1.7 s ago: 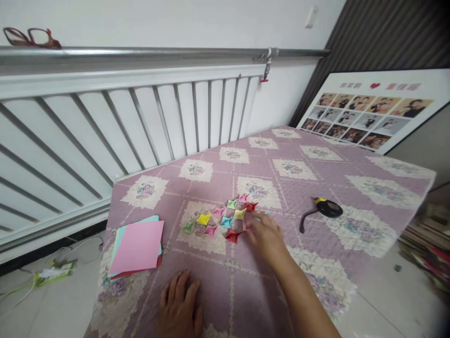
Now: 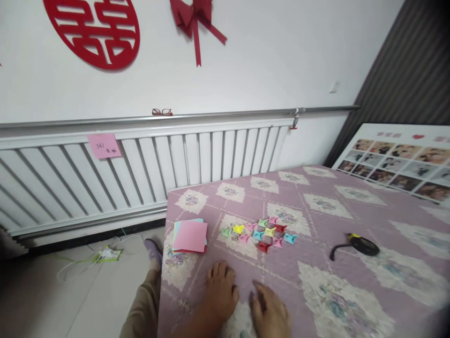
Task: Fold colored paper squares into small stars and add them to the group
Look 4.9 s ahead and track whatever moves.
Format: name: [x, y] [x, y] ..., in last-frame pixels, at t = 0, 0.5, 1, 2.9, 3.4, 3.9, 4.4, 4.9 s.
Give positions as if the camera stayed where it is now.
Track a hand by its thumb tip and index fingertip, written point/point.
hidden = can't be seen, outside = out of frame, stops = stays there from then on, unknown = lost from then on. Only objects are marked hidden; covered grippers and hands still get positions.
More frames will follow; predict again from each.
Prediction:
pink paper square: [191, 236] [191, 236] [191, 235] [190, 227] stops
left hand: [235, 289]/[236, 276] [189, 259]/[196, 250] [188, 250]/[192, 239] [186, 236]/[188, 239] [184, 233]/[187, 236] [185, 233]/[188, 236] [189, 239]/[190, 238] [186, 234]/[187, 238]
right hand: [256, 295]/[256, 285] [244, 308]/[243, 298] [242, 306]/[243, 297] unknown

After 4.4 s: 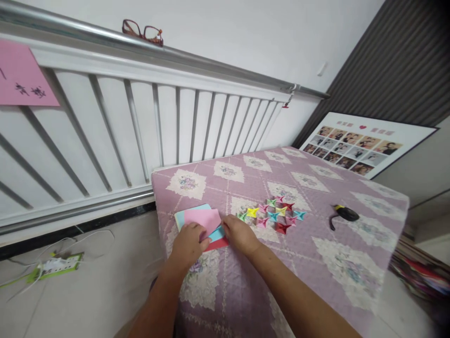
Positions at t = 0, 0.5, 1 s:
left hand: [207, 237]/[206, 234] [200, 230]/[201, 235] [198, 228]/[198, 235]

